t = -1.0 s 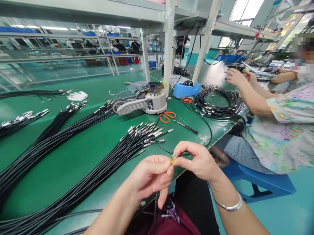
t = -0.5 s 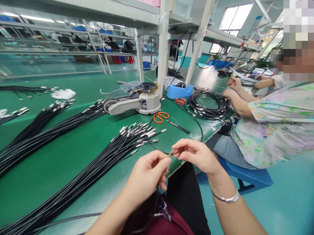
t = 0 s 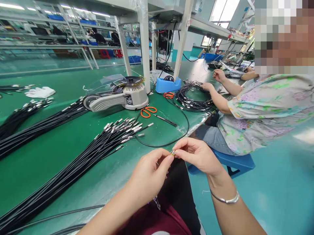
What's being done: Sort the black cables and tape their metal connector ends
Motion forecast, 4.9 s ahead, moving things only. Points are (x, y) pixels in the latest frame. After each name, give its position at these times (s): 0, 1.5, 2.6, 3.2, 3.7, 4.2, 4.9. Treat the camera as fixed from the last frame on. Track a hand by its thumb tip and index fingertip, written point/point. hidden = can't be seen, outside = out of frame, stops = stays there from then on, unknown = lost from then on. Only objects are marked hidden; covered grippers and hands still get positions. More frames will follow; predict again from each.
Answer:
black cable with metal connector: (173, 153) (182, 163) (185, 163) (185, 162) (191, 186) (120, 153) hidden
small piece of yellow tape: (172, 153) (184, 162) (187, 162) (186, 162) hidden hidden hidden
left hand: (173, 158)/(173, 166) (186, 167)/(188, 171) (189, 166)/(189, 172) (187, 164)/(186, 174) (183, 184)/(188, 189) (115, 153)/(117, 157) (113, 164)/(117, 162)
right hand: (176, 153)/(175, 151) (186, 158)/(188, 162) (189, 161)/(190, 165) (189, 161)/(189, 164) (192, 184)/(196, 191) (166, 168)/(164, 170) (119, 156)/(123, 158)

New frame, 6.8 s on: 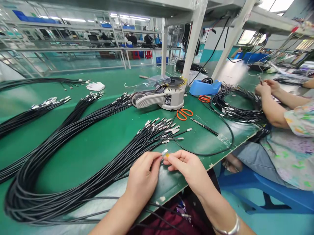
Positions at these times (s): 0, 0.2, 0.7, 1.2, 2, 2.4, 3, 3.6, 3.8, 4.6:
black cable with metal connector: (164, 153) (164, 153) (164, 153) (164, 153) (161, 154) (161, 154) (155, 172) (168, 163) (168, 163) (166, 168)
small piece of yellow tape: (167, 155) (165, 157) (164, 155) (163, 155) (161, 155) (161, 155) (158, 168) (169, 163) (168, 163) (171, 168)
left hand: (160, 159)/(163, 158) (159, 160)/(163, 161) (158, 161)/(166, 160) (159, 160)/(164, 153) (159, 156)/(161, 163) (161, 157)/(160, 166) (159, 170)/(155, 182) (165, 165)/(168, 166) (168, 167)/(172, 166) (161, 170)/(163, 174)
right hand: (167, 156)/(167, 160) (165, 157)/(166, 161) (164, 157)/(165, 161) (164, 156)/(165, 160) (162, 156)/(163, 159) (161, 156)/(162, 159) (161, 167)/(158, 167) (173, 161)/(174, 164) (173, 162)/(174, 166) (175, 168)/(177, 172)

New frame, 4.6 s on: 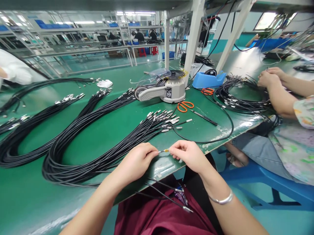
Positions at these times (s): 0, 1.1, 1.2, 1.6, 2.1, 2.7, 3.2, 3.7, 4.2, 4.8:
black cable with metal connector: (162, 151) (165, 151) (165, 150) (168, 153) (169, 153) (165, 130) hidden hidden hidden hidden
black cable with metal connector: hidden hidden hidden hidden hidden (170, 187) (183, 135) (188, 133) (197, 135) (184, 128)
left hand: (158, 152)/(160, 156) (165, 152)/(164, 158) (165, 151)/(164, 157) (167, 153)/(168, 158) (169, 153)/(169, 159) (162, 133)/(162, 135) (176, 130)/(178, 130) (179, 138)/(179, 135) (191, 137)/(194, 138) (180, 131)/(184, 129)
right hand: (170, 151)/(172, 155) (170, 150)/(172, 154) (170, 150)/(172, 154) (170, 152)/(171, 155) (172, 153)/(172, 156) (183, 183)/(186, 190) (193, 133)/(190, 134) (203, 129)/(200, 126) (207, 128)/(206, 134) (183, 80)/(180, 83)

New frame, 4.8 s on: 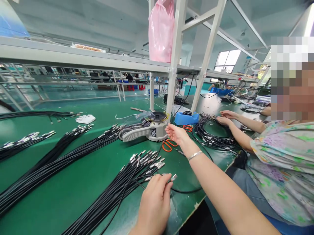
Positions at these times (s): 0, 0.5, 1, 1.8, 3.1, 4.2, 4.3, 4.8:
black cable with metal connector: (173, 178) (170, 175) (175, 174) (178, 178) (179, 177) (178, 177) (178, 178) (179, 180)
small piece of yellow tape: hidden (161, 122) (175, 179) (178, 180) stops
left hand: (169, 183)/(173, 180) (166, 181)/(170, 177) (171, 183)/(174, 177) (173, 187)/(179, 187) (172, 187)/(180, 179) (174, 185)/(177, 180) (174, 185)/(177, 183) (178, 184)/(177, 192)
right hand: (168, 124)/(166, 126) (162, 118)/(161, 119) (181, 183)/(178, 184) (179, 181)/(176, 185) (177, 177)/(175, 186) (180, 183)/(179, 187) stops

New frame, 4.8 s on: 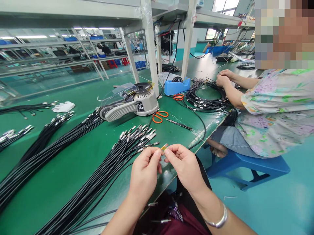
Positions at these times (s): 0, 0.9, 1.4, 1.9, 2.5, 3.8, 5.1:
black cable with metal connector: (164, 148) (165, 149) (165, 148) (165, 149) (171, 162) (193, 170) (195, 172)
small piece of yellow tape: (163, 148) (164, 150) (164, 149) (164, 151) (172, 160) (194, 170) (197, 171)
left hand: (162, 151)/(163, 158) (162, 150)/(163, 158) (163, 151)/(163, 159) (163, 152)/(165, 162) (170, 163)/(170, 174) (189, 168)/(191, 170) (195, 175)/(193, 183)
right hand: (165, 150)/(165, 153) (166, 152)/(166, 157) (166, 151)/(167, 157) (167, 152)/(168, 157) (175, 160)/(171, 157) (199, 168)/(199, 172) (199, 169)/(200, 174)

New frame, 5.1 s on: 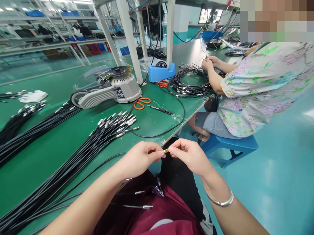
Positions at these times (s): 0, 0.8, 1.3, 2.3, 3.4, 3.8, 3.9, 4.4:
black cable with metal connector: (165, 151) (165, 154) (165, 155) (117, 137) hidden hidden hidden hidden
black cable with metal connector: hidden hidden hidden hidden (117, 140) (114, 143) (113, 143) (110, 140)
left hand: (164, 153)/(163, 161) (165, 155)/(166, 161) (163, 155)/(163, 163) (113, 142)/(115, 142) (115, 145)/(123, 140) (111, 148)/(119, 143) (110, 149)/(117, 143) (105, 148)/(111, 142)
right hand: (169, 149)/(171, 153) (169, 154)/(170, 155) (168, 155)/(168, 158) (179, 149)/(178, 153) (117, 141)/(120, 146) (124, 79)/(122, 86) (122, 75)/(122, 82) (116, 88)/(118, 92)

